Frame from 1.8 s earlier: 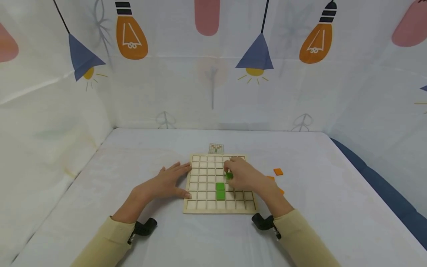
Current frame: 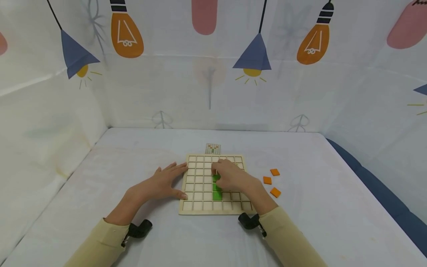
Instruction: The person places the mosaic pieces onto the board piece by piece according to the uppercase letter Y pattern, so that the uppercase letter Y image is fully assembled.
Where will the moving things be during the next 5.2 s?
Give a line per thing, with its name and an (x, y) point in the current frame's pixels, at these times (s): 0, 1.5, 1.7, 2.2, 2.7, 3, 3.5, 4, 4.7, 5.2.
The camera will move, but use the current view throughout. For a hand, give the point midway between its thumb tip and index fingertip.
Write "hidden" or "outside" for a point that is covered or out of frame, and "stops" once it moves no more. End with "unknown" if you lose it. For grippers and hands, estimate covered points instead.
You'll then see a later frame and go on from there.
right hand: (216, 180) (218, 179) (219, 178) (228, 176) (238, 173) (246, 172) (256, 171) (267, 169) (275, 173) (277, 175)

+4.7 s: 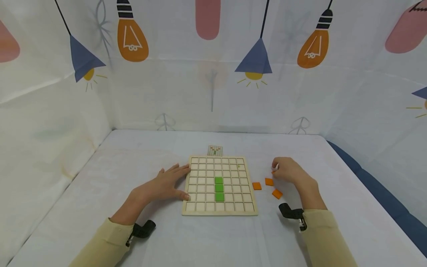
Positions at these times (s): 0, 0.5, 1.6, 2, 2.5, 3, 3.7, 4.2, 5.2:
right hand: (276, 175) (278, 176) (279, 181) (279, 182) (278, 182) (277, 182) (281, 182) (275, 178) (262, 176)

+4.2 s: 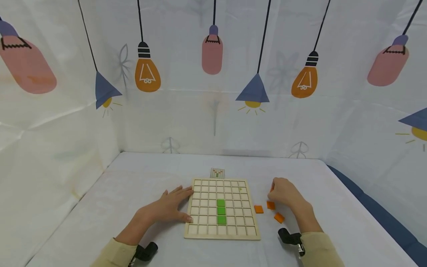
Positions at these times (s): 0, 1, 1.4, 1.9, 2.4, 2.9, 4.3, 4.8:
orange square mosaic tile: hidden hidden (255, 188) (246, 185) (239, 185) (234, 185) (215, 186) (210, 186)
right hand: (276, 197) (263, 195) (257, 194) (248, 192) (242, 192) (235, 192) (215, 193) (211, 192)

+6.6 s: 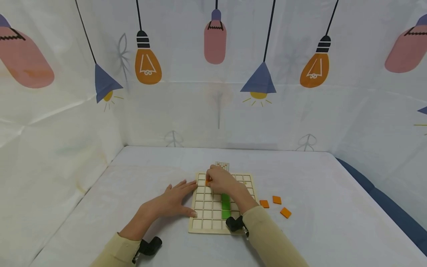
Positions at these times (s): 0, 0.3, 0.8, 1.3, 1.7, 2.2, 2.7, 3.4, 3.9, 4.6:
right hand: (208, 185) (209, 184) (210, 186) (213, 185) (223, 181) (233, 183) (245, 187) (255, 194) (260, 200) (264, 205)

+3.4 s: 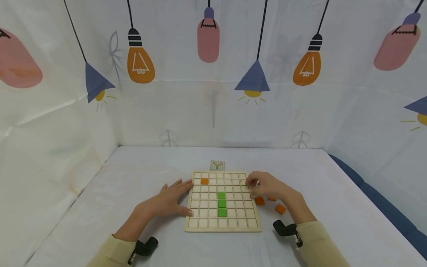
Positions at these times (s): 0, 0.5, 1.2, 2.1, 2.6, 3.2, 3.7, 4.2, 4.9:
orange square mosaic tile: (260, 201) (260, 201) (258, 200) (256, 196) (257, 196) (256, 192) (254, 189) (248, 186) (239, 183)
right hand: (250, 191) (255, 197) (259, 203) (260, 200) (260, 200) (259, 200) (258, 196) (251, 193) (241, 189)

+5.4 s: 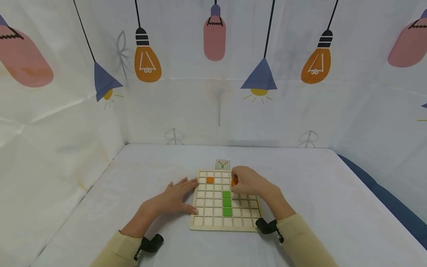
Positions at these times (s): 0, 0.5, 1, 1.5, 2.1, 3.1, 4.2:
orange square mosaic tile: (234, 181) (229, 181) (222, 182) (218, 184) (217, 185) (217, 187) (218, 189)
right hand: (235, 187) (230, 188) (224, 188) (220, 190) (219, 190) (218, 189) (238, 190)

